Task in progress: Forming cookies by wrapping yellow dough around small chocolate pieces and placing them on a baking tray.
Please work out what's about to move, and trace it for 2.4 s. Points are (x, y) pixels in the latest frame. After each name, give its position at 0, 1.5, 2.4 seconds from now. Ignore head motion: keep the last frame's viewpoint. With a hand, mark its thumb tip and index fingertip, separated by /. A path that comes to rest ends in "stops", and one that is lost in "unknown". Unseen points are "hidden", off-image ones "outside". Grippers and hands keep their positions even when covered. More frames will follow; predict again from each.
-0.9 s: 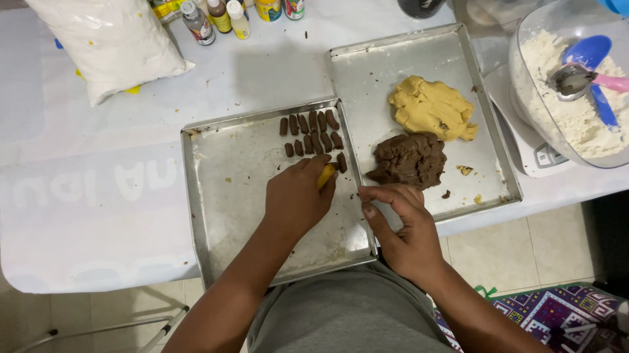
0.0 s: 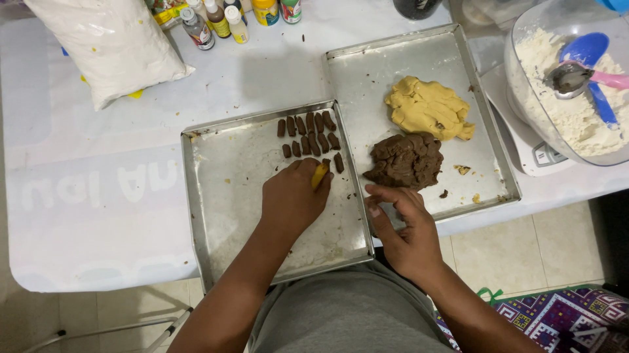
small piece of yellow dough: (319, 175) (299, 203) (298, 198)
left hand: (329, 176)/(317, 170) (322, 195)/(326, 201) (313, 186)/(322, 190)
right hand: (375, 206)/(367, 191) (403, 216)/(412, 202) (436, 168)/(436, 159)

